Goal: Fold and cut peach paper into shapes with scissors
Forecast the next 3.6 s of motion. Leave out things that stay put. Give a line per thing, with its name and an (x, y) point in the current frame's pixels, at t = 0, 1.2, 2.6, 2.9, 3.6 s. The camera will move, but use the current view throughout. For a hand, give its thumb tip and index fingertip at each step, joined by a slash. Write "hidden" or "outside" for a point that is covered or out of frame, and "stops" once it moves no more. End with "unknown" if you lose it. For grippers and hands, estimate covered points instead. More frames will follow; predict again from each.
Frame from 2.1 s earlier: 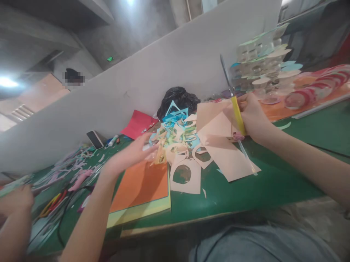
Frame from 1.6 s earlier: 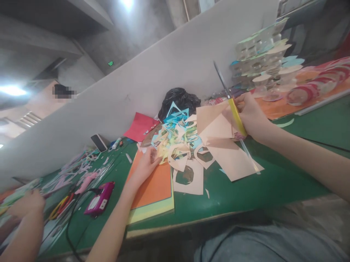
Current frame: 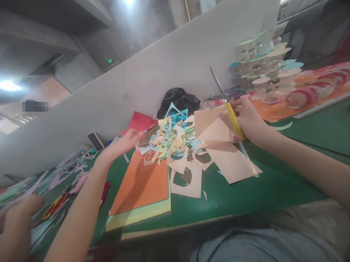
yellow and red handled scissors: (228, 105) (228, 107) (148, 140) (159, 127) hidden
square peach paper piece: (208, 120) (208, 120) (149, 160) (157, 161) (150, 155)
left hand: (143, 133)/(138, 137) (165, 109)/(163, 110) (143, 161)/(137, 151) (145, 157)/(141, 148) (202, 123)/(205, 113)
right hand: (218, 119)/(231, 109) (219, 121)/(230, 111) (151, 148)/(154, 142) (159, 137)/(166, 130) unknown

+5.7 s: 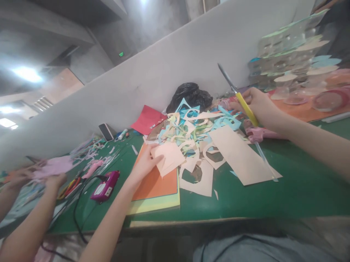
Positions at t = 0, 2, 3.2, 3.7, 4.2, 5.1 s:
yellow and red handled scissors: (239, 96) hidden (239, 96) (234, 101) (218, 121) (217, 120)
long peach paper sheet: (242, 156) (242, 156) (244, 154) (213, 136) (177, 127) (194, 127)

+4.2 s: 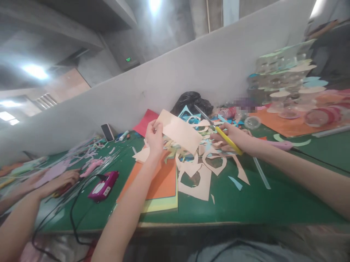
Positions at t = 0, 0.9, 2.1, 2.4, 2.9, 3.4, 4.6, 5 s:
yellow and red handled scissors: (217, 129) (216, 128) (208, 154) stops
long peach paper sheet: (179, 132) (196, 132) (184, 126) (189, 127) (187, 127) (188, 122) (190, 124) (198, 127)
left hand: (161, 124)/(159, 122) (192, 131)/(194, 130) (194, 139)/(195, 139) (199, 137)/(206, 135) (201, 138)/(209, 138) (206, 140)/(203, 138) (204, 139)/(203, 141) (204, 139)/(207, 144)
right hand: (209, 138)/(219, 133) (206, 140)/(213, 133) (208, 140)/(207, 142) (210, 133)/(214, 138) (209, 135)/(213, 133) (209, 134)/(211, 134) (209, 134)/(212, 134) (211, 130)/(214, 131)

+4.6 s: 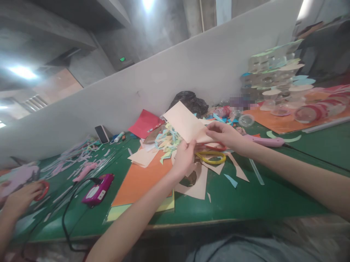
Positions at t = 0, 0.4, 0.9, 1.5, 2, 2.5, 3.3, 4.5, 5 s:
long peach paper sheet: (186, 124) (194, 126) (196, 129) (187, 121) (188, 121) (184, 124) (183, 127) (183, 128) (181, 121)
left hand: (199, 138)/(198, 140) (199, 138)/(203, 144) (201, 138)/(203, 144) (198, 137)/(201, 146) (197, 137)/(202, 146) (199, 138)/(203, 150) (198, 135)/(198, 142) (194, 136)/(199, 146) (188, 133)/(186, 139)
right hand: (204, 133)/(208, 133) (206, 129)/(210, 130) (206, 129)/(210, 131) (207, 128)/(209, 132) (208, 127)/(210, 130) (206, 129)/(208, 132) (195, 145)/(197, 144) (208, 128)/(216, 133) (207, 130)/(217, 137)

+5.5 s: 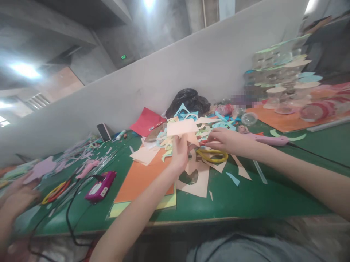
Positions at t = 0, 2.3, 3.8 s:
yellow and red handled scissors: (205, 151) (209, 133) hidden
long peach paper sheet: (183, 129) (181, 105) (188, 107)
left hand: (191, 132)/(187, 132) (181, 124)/(178, 134) (187, 126)/(179, 137)

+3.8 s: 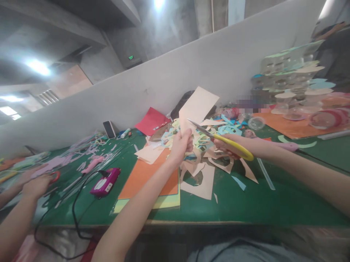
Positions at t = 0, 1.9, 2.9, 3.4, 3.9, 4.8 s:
long peach paper sheet: (197, 108) (210, 116) (236, 132) stops
small peach paper piece: hidden hidden (202, 134) (207, 140) (200, 135) (150, 152)
left hand: (195, 127)/(185, 137) (207, 135)/(195, 145) (214, 141)/(206, 141) (212, 143)/(204, 141) (201, 133)/(196, 141) (143, 151)/(138, 146)

